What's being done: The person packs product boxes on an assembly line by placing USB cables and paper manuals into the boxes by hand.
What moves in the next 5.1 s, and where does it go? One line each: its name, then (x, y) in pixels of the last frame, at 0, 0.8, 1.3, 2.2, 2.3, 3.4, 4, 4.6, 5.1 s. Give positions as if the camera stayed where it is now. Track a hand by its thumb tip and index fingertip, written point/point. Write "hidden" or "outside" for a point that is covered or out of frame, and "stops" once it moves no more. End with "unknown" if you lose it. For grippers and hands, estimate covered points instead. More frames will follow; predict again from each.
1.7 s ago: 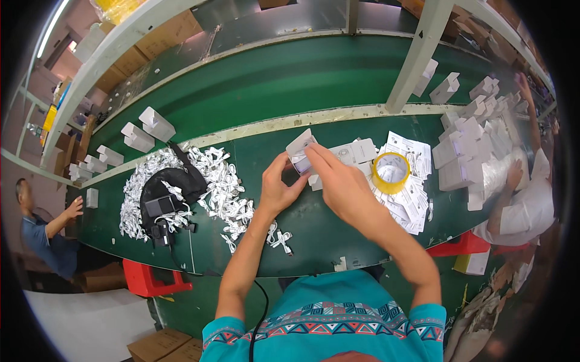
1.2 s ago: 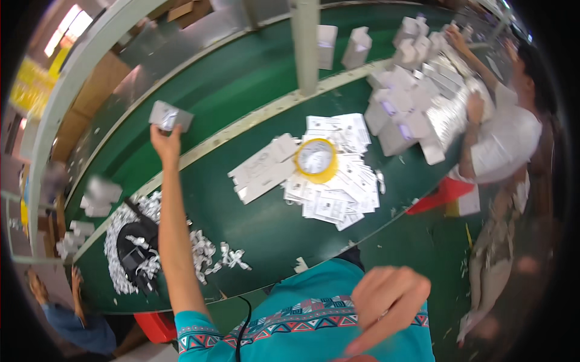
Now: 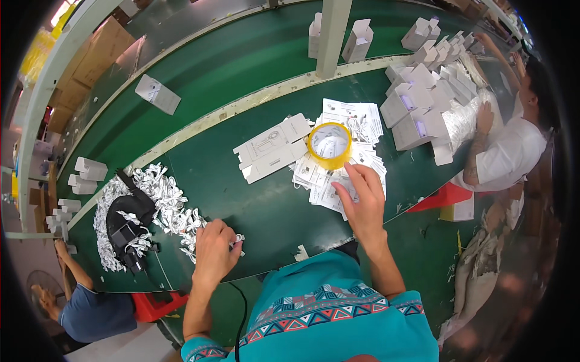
small white product box: (316, 36) (316, 36) (316, 36) (278, 46) (277, 43) (257, 48) (198, 69) stops
small white product box: (357, 42) (357, 42) (357, 42) (357, 42) (357, 42) (357, 42) (357, 42) (357, 42) (277, 60)
coiled white USB cable: (227, 243) (212, 181) (238, 89) (277, 47) (277, 47) hidden hidden hidden hidden
coiled white USB cable: (237, 240) (228, 187) (239, 181) (239, 181) (239, 181) (239, 181) (241, 186) (290, 43) hidden
paper manual: (352, 186) (368, 178) (377, 163) (370, 131) (364, 115) hidden hidden hidden hidden
paper manual: hidden hidden hidden hidden hidden hidden (367, 170) (373, 165) (279, 35)
left hand: (236, 244)/(233, 241) (218, 185)/(214, 173) (244, 94)/(238, 86) (287, 56)/(279, 47) (287, 57)/(279, 43) (261, 65)/(254, 49) (231, 198)/(230, 190) (280, 45)/(277, 40) (266, 61)/(266, 50)
right hand: (341, 187)/(346, 174) (372, 192)/(374, 171) (380, 181)/(384, 176) (372, 142)/(374, 138) (369, 126)/(373, 121) (363, 99)/(346, 87) (365, 189)/(366, 170) (373, 174)/(375, 169) (300, 47)/(298, 40)

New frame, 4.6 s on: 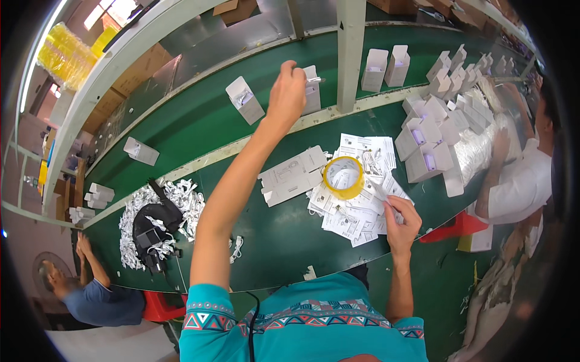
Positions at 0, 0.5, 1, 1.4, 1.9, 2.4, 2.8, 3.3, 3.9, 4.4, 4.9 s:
small white product box: (310, 91) (300, 99) (288, 94) (276, 98) (268, 110) stops
small white product box: (374, 70) (374, 70) (374, 70) (374, 70) (374, 70) (374, 70) (374, 70) (374, 70) (299, 89) (287, 94) (283, 95)
coiled white USB cable: hidden hidden hidden hidden hidden (244, 242) (297, 203) (309, 75) (301, 83) hidden hidden
paper manual: (384, 197) (301, 74) hidden hidden hidden hidden hidden hidden hidden hidden hidden
paper manual: hidden hidden hidden hidden (432, 185) (460, 190) (458, 165) (443, 162) (306, 73) (300, 83) hidden
left hand: (304, 81)/(301, 76) (292, 95)/(293, 84) (289, 103)/(282, 81) (275, 105)/(266, 92) (344, 256)/(346, 252) (247, 252)/(239, 244) (292, 214)/(290, 208) (300, 74)/(303, 66) (302, 81)/(298, 72) (292, 96)/(291, 82) (293, 101)/(284, 97)
right hand: (384, 207)/(386, 201) (320, 86)/(318, 80) (289, 102)/(286, 97) (426, 180)/(420, 165) (436, 191)/(447, 185) (461, 197)/(464, 199) (461, 183)/(469, 181) (443, 179)/(452, 177) (320, 82)/(319, 76) (304, 103)/(300, 99) (360, 307)/(330, 300)

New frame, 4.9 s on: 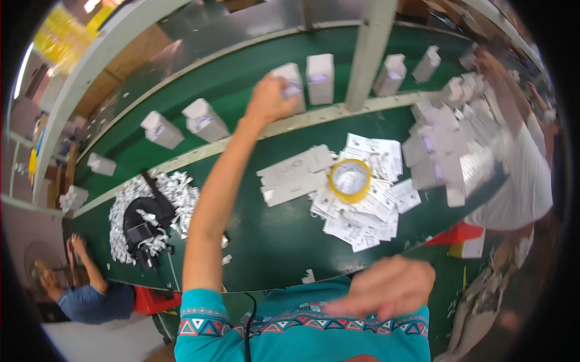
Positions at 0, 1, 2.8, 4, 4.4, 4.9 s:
small white product box: (288, 88) (148, 142) stops
small white product box: (320, 79) (320, 79) (261, 102) (184, 129) stops
coiled white USB cable: hidden hidden hidden hidden (211, 233) (180, 226)
paper manual: (406, 196) (408, 191) (256, 88) hidden hidden hidden
left hand: (294, 94)/(285, 90) (220, 238)/(220, 231) (263, 97)/(249, 79) (222, 202)/(214, 201) (223, 236)/(216, 231) (178, 222)/(180, 219)
right hand: (373, 324)/(339, 315) (413, 205)/(412, 196) (272, 96)/(264, 93) (366, 361)/(334, 343) (389, 220)/(392, 200) (392, 220)/(383, 202)

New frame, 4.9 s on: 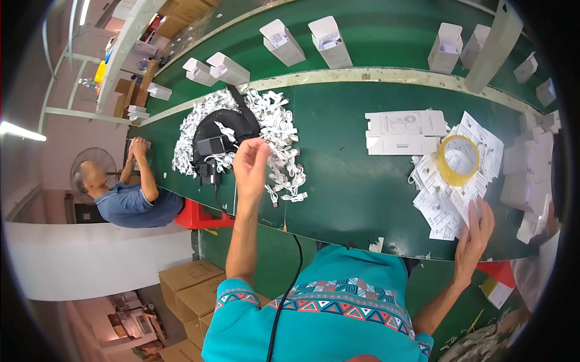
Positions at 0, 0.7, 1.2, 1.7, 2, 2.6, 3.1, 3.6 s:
small white product box: (445, 48) (445, 48) (430, 39) (410, 43) (397, 36) (364, 38) stops
coiled white USB cable: (264, 148) (431, 33) (411, 33) hidden hidden hidden hidden hidden
paper manual: (467, 201) (480, 220) (501, 210) (409, 27) (391, 36) hidden hidden hidden
left hand: (263, 143)/(266, 141) (429, 35)/(429, 29) (420, 36)/(415, 30) (407, 56)/(402, 22) (397, 57)/(392, 19) (373, 73)/(376, 45) (296, 181)/(290, 178) (303, 176)/(294, 175)
right hand: (470, 227)/(472, 203) (460, 229)/(464, 222) (479, 220)/(480, 220) (427, 57)/(418, 40) (400, 54)/(395, 47) outside (474, 215)/(478, 203) (481, 221)/(484, 214)

